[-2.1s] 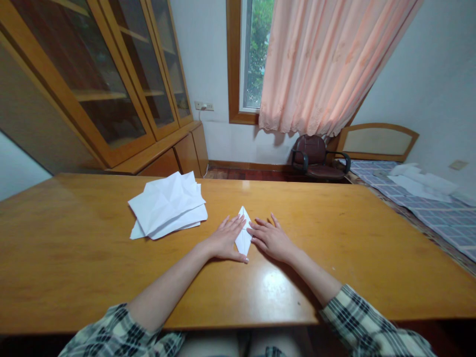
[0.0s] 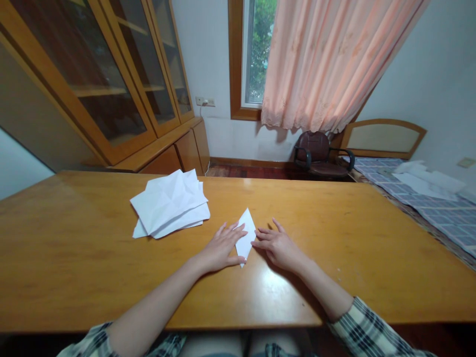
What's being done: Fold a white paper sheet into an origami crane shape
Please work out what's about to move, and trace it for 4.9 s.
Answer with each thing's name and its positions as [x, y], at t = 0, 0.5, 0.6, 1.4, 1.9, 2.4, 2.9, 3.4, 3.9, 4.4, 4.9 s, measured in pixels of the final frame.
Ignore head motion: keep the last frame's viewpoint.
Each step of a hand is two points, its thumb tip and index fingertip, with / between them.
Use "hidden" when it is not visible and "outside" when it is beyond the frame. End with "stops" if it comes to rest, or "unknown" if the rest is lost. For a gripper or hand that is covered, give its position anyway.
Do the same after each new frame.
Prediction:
folded white origami paper: [245, 236] [247, 234] [246, 235] [245, 236] [244, 226] [244, 231] [241, 228] [238, 227] [238, 217] [238, 219] [244, 224]
left hand: [246, 263]/[248, 235] [247, 269]/[250, 233] [248, 258]/[251, 234] [245, 257]/[244, 231] [241, 228]/[242, 216] [244, 226]/[245, 222] [236, 218]/[234, 229] [236, 216]/[233, 225] [239, 219]/[242, 231] [244, 223]/[245, 228] [248, 230]/[250, 234]
right hand: [261, 246]/[251, 246] [263, 232]/[256, 228] [260, 231]/[254, 229] [252, 236]/[253, 228] [255, 224]/[257, 225] [252, 219]/[255, 227] [244, 227]/[249, 237] [240, 235]/[242, 245] [241, 237]/[241, 241] [254, 223]/[254, 234] [261, 218]/[258, 219]

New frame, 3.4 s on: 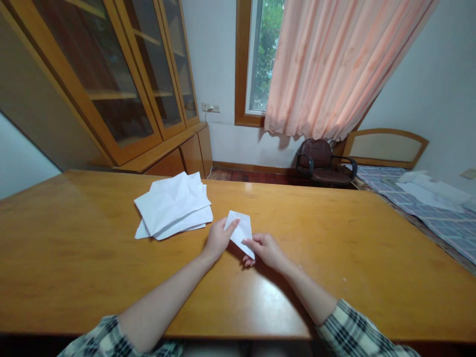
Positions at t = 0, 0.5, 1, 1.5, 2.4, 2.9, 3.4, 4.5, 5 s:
folded white origami paper: [241, 231] [241, 221] [242, 223] [247, 228] [249, 229] [249, 238] [251, 247] [254, 238] [255, 239]
left hand: [240, 219]/[236, 229] [243, 223]/[245, 236] [248, 227]/[248, 233] [251, 234]/[253, 239] [251, 235]/[253, 236] [255, 242]/[252, 230] [247, 250]/[256, 242] [252, 250]/[252, 245] [253, 238]/[252, 241]
right hand: [243, 239]/[245, 250] [245, 241]/[244, 246] [257, 228]/[258, 239] [265, 223]/[262, 223] [267, 224]/[261, 226] [266, 234]/[260, 235] [263, 241]/[258, 241] [258, 244]/[260, 246] [258, 240]/[261, 242]

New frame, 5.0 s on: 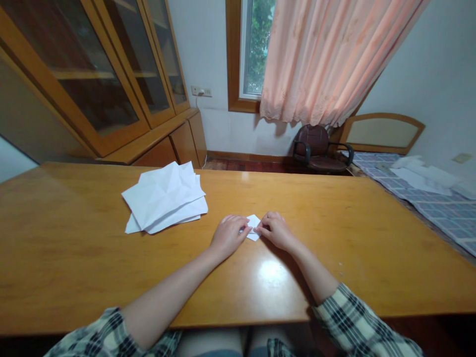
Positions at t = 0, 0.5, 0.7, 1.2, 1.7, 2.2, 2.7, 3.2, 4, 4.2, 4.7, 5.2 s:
folded white origami paper: [252, 228] [252, 228] [251, 227] [251, 227] [250, 227] [251, 227] [247, 237] [248, 240] [252, 231] stops
left hand: [250, 228]/[249, 231] [250, 227]/[246, 231] [249, 227]/[245, 226] [246, 229]/[246, 227] [244, 230]/[247, 227] [241, 231]/[247, 223] [246, 233]/[245, 221] [244, 237]/[255, 234] [254, 241]/[254, 234] [256, 246]/[253, 234] [253, 243]/[247, 234] [253, 231]/[249, 236]
right hand: [255, 229]/[258, 231] [254, 227]/[258, 229] [254, 227]/[258, 228] [256, 227]/[262, 225] [251, 226]/[262, 223] [265, 224]/[267, 221] [257, 230]/[255, 219] [257, 228]/[256, 227] [254, 240]/[253, 231] [254, 244]/[253, 229] [258, 241]/[254, 235] [258, 234]/[257, 236]

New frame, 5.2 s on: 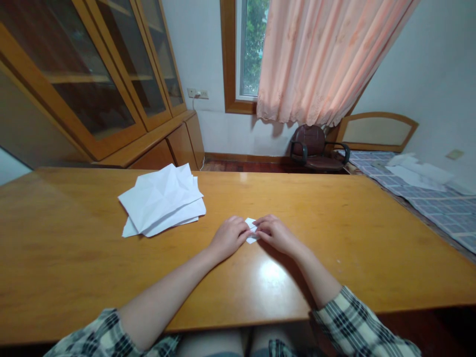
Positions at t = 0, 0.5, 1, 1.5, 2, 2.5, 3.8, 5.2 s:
folded white origami paper: [251, 231] [252, 231] [251, 231] [253, 230] [255, 231] [252, 228] [253, 239] [255, 240]
left hand: [252, 232]/[248, 236] [250, 232]/[250, 229] [249, 232]/[249, 231] [247, 234]/[249, 230] [247, 235]/[253, 232] [243, 242]/[257, 228] [245, 231]/[248, 233] [247, 238]/[251, 236]
right hand: [257, 234]/[255, 237] [258, 231]/[257, 235] [253, 233]/[255, 229] [260, 233]/[263, 226] [262, 241]/[257, 228] [261, 229]/[259, 228] [258, 231]/[256, 231] [260, 233]/[253, 231]

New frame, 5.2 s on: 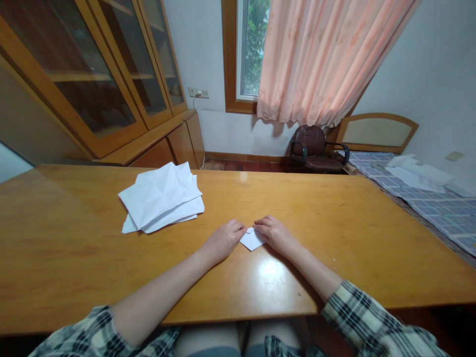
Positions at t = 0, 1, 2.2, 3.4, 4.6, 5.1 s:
folded white origami paper: [252, 238] [247, 230] [248, 226] [248, 224] stops
left hand: [245, 236]/[249, 234] [238, 230]/[247, 221] [241, 236]/[242, 230] [243, 224]/[241, 227] [243, 228]/[252, 225] [245, 237]/[251, 222]
right hand: [258, 231]/[251, 229] [250, 239]/[246, 221] [253, 236]/[250, 232] [253, 224]/[257, 229] [263, 225]/[261, 213] [249, 242]/[249, 219]

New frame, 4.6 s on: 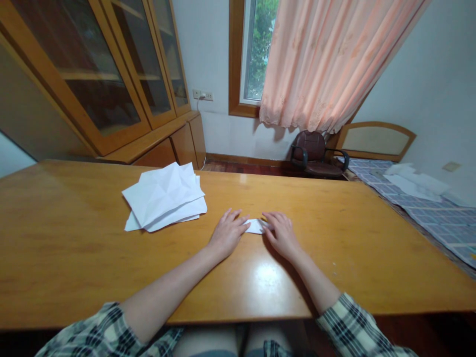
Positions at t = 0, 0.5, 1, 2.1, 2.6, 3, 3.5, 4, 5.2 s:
folded white origami paper: [254, 226] [253, 227] [255, 226] [254, 234] [248, 223] [248, 218] [239, 216] [241, 213] [244, 220]
left hand: [245, 230]/[253, 227] [247, 239]/[253, 225] [244, 245]/[251, 227] [248, 236]/[250, 235] [234, 210]/[233, 200] [247, 222]/[248, 218] [239, 220]/[240, 221] [242, 217]/[242, 220] [241, 216]/[243, 217]
right hand: [265, 228]/[262, 216] [250, 244]/[251, 222] [253, 248]/[250, 231] [251, 225]/[253, 227] [252, 218]/[254, 221] [254, 214]/[254, 215] [245, 224]/[243, 223] [245, 224]/[243, 219] [249, 222]/[248, 218]

